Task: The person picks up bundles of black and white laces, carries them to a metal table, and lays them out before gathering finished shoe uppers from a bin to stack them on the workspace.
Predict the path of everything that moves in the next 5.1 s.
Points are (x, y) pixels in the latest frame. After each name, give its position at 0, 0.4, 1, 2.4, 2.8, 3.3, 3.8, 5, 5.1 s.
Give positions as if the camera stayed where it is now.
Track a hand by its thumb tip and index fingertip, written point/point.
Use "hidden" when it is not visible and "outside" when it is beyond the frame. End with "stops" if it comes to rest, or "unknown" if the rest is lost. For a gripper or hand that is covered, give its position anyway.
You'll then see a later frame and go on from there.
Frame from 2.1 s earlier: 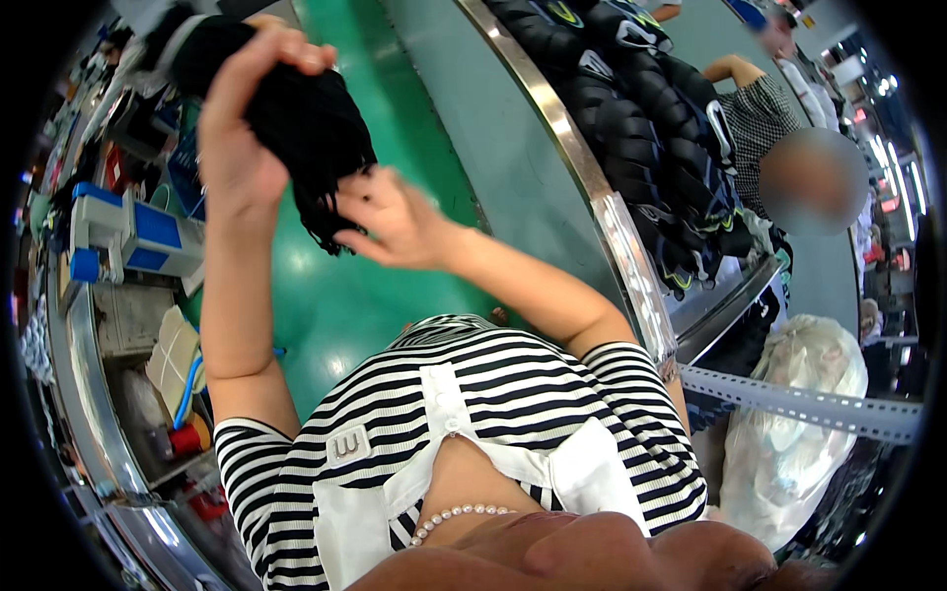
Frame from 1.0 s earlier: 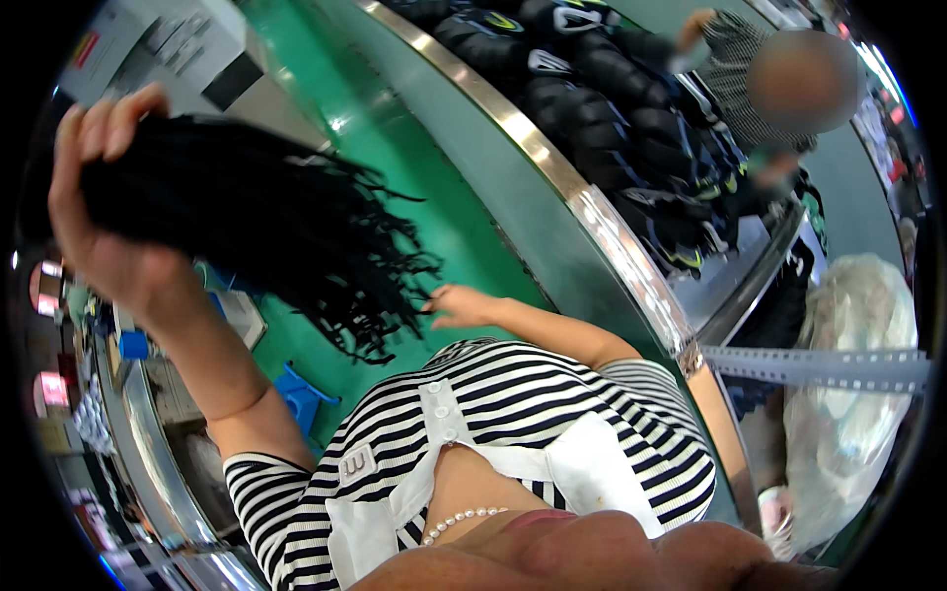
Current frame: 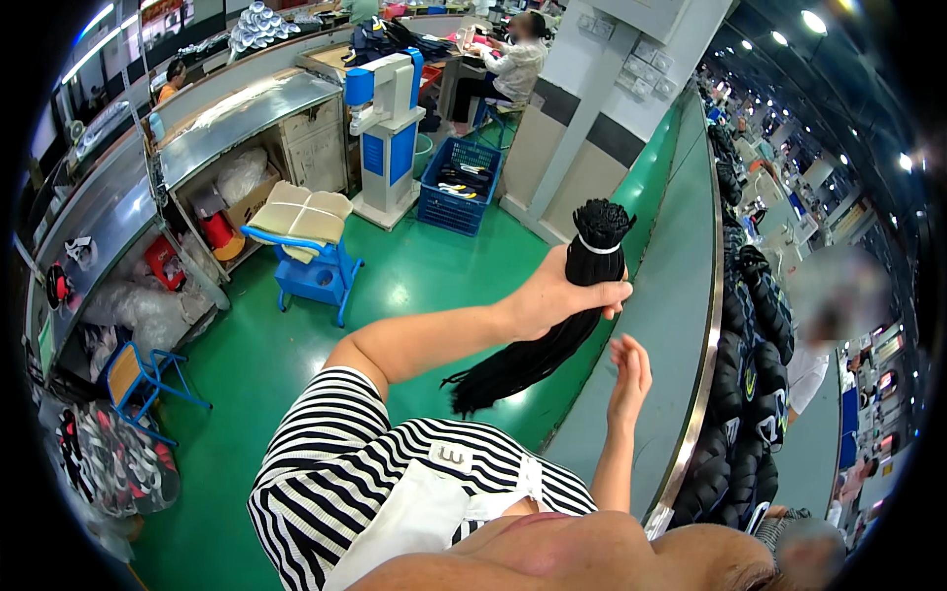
bundle of black laces: (555, 328) (418, 261) (311, 251) (298, 307) (276, 300) (234, 229) (261, 50) (268, 116) (268, 116)
blue chair with beige cushion: (305, 244) (305, 244) (305, 244) (291, 293) (281, 322) (274, 319) stops
short black lace piece: hidden hidden (457, 304) (387, 208) (336, 157) (325, 140) (325, 132) hidden hidden
left hand: (627, 289)/(622, 279) (438, 192)/(437, 188) (308, 207)/(304, 210) (289, 294)/(279, 280) (276, 298)/(265, 288) (226, 228)/(216, 230) (242, 52)/(238, 52) (211, 135)/(201, 129) (219, 127)/(210, 114)
right hand: (625, 357)/(613, 346) (443, 377)/(446, 373) (477, 281)/(470, 284) (374, 188)/(373, 191) (335, 140)/(335, 140) (320, 127)/(325, 127) (326, 131)/(328, 134) (323, 95)/(327, 92) (293, 90)/(294, 80)

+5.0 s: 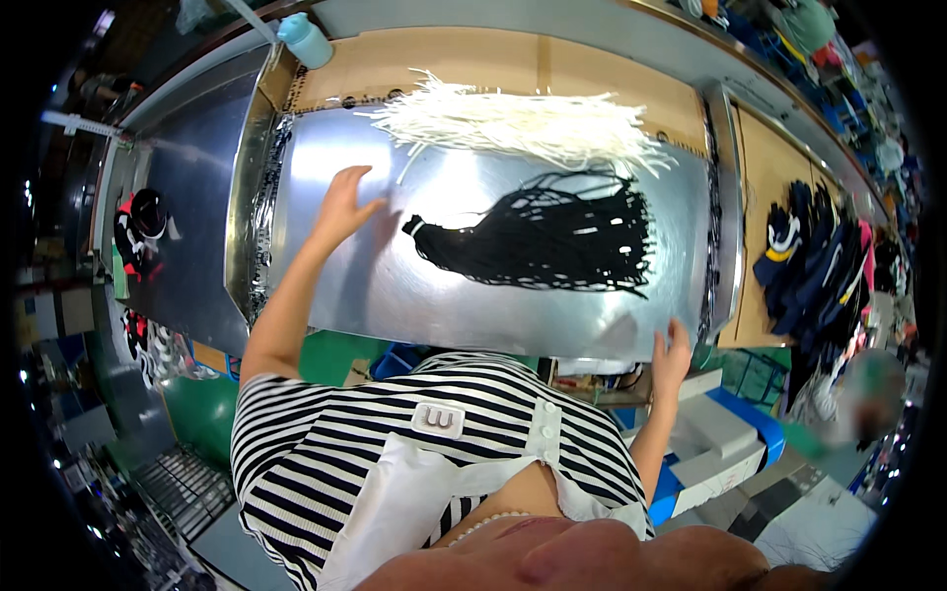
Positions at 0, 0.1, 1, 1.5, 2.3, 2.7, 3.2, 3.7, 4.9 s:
bundle of black laces: (540, 241) (540, 241) (540, 241) (540, 241) (547, 218) (547, 210) (532, 229) (430, 251) hidden
bundle of white laces: (518, 126) (518, 126) (510, 153) (505, 59) (526, 47) (526, 47) (526, 47) (526, 47) hidden
left hand: (385, 206)/(371, 162) (418, 183)/(410, 121) (431, 154)/(448, 131) (433, 54)/(444, 40) (533, 114)/(526, 107) (489, 28)/(493, 13) (463, 224)/(462, 197) (341, 227)/(339, 211) outside
right hand: (650, 336)/(666, 322) (625, 268)/(651, 237) (583, 175)/(575, 140) (583, 76)/(579, 58) (542, 92)/(540, 85) (529, 116)/(532, 101) (582, 185)/(594, 184) (512, 255)/(524, 250) (495, 567)/(499, 565)

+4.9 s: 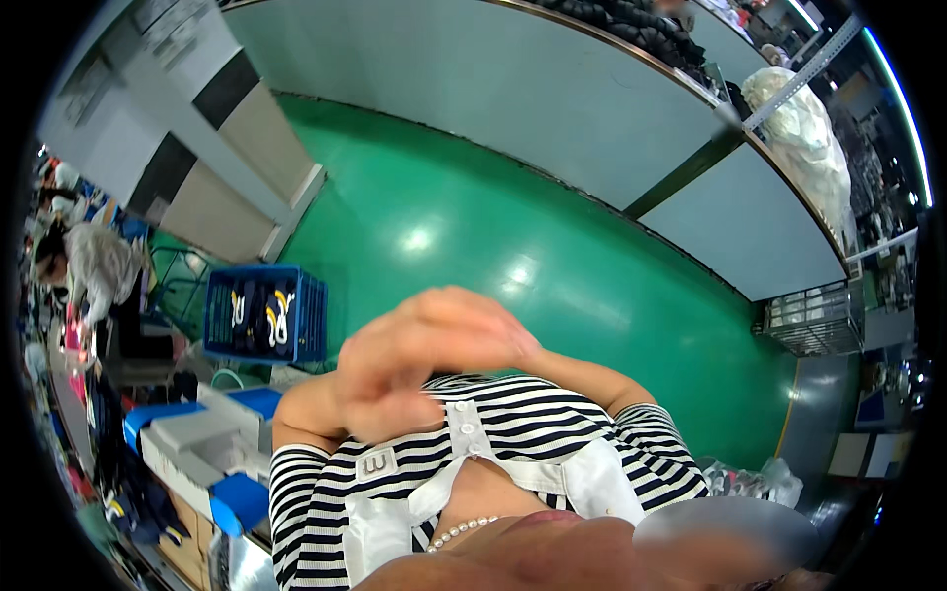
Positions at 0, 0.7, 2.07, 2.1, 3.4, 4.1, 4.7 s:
stack of black and blue shoe uppers: hidden hidden (576, 4) (577, 3) outside outside outside
left hand: (443, 397)/(497, 348) outside outside outside outside outside outside
right hand: (447, 353)/(443, 344) (551, 200)/(551, 201) outside outside outside outside outside

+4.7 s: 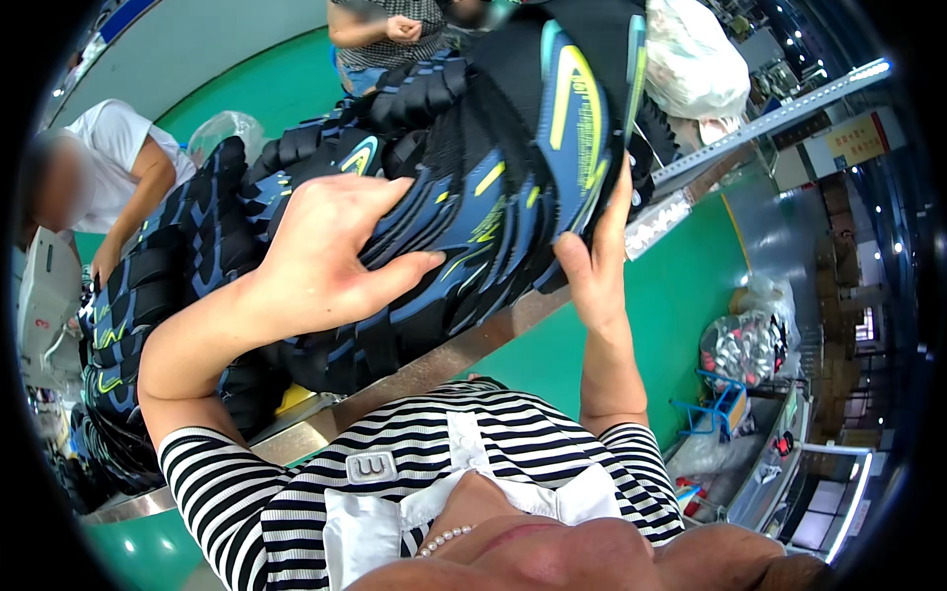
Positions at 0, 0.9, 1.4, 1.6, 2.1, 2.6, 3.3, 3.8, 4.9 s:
stack of black and blue shoe uppers: (481, 199) (671, 476) (632, 525) (630, 540) (664, 532) (683, 519) (695, 525) (708, 531) outside
left hand: (429, 259)/(417, 222) (661, 492)/(673, 495) (641, 537)/(636, 526) (640, 538)/(634, 531) (657, 553)/(653, 537) (666, 559)/(665, 541) (679, 559)/(672, 545) (692, 562)/(691, 550) outside
right hand: (546, 234)/(616, 147) (678, 514)/(672, 492) (625, 554)/(632, 539) (621, 568)/(629, 556) (653, 567)/(661, 560) (685, 553)/(685, 537) (692, 551)/(698, 539) (706, 558)/(704, 548) outside

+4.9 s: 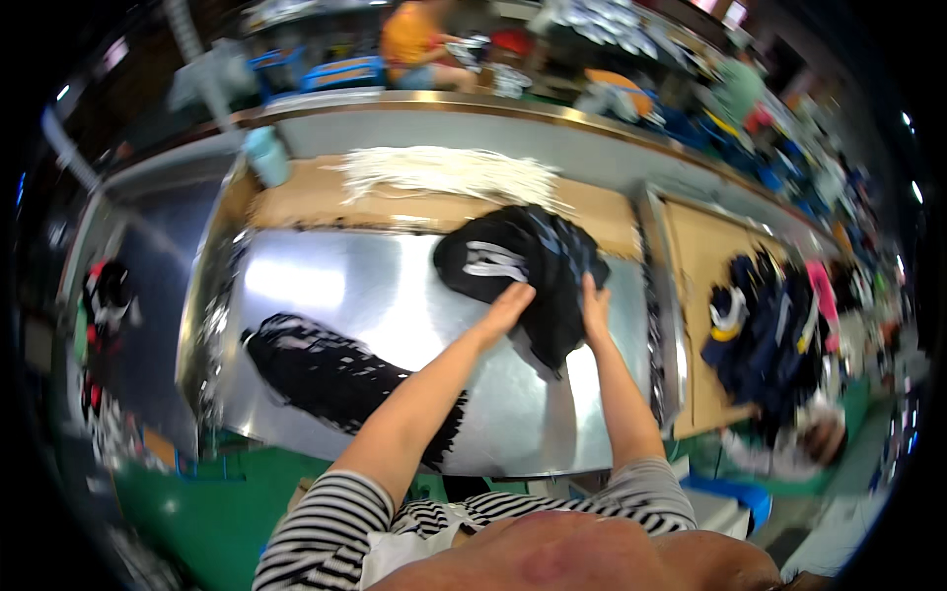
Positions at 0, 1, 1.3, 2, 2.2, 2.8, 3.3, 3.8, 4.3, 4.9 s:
left hand: (536, 288)/(532, 283) outside outside unknown

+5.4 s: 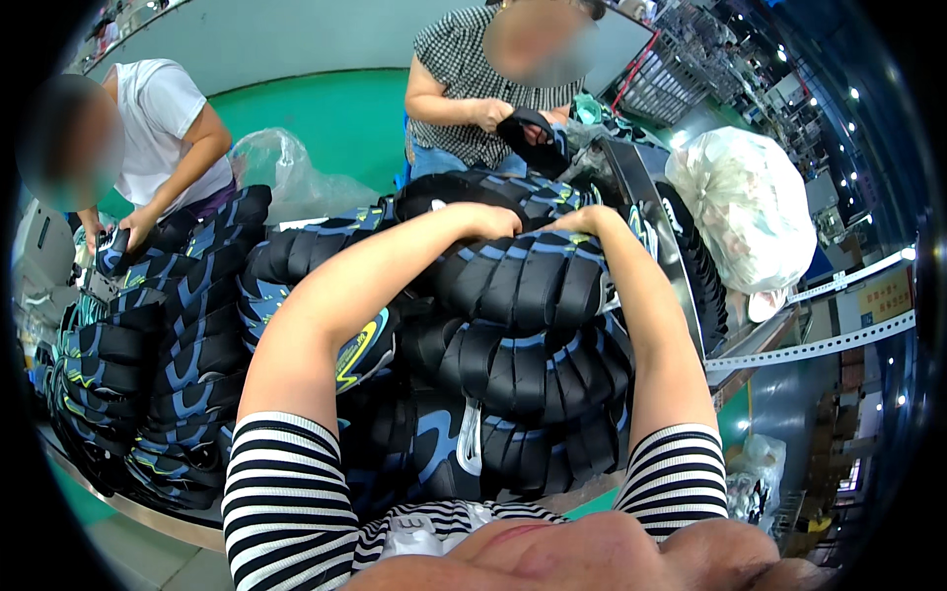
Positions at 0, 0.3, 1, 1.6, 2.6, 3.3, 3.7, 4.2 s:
stack of black and blue shoe uppers: (518, 266) (507, 278) (509, 278) (518, 288) (496, 264) (504, 309) (594, 304) (530, 334)
left hand: (512, 254)/(516, 244) (515, 251)/(515, 241) (529, 252)/(524, 220) (568, 239)/(566, 225) (553, 228)/(559, 197) (529, 370)/(537, 312) (643, 301)/(628, 242) (607, 402)/(599, 357)
right hand: (531, 234)/(539, 252) (536, 234)/(548, 229) (553, 222)/(560, 217) (575, 243)/(570, 214) (590, 322)/(590, 305) (589, 324)/(625, 292) (714, 281)/(690, 254) (637, 312)/(668, 293)

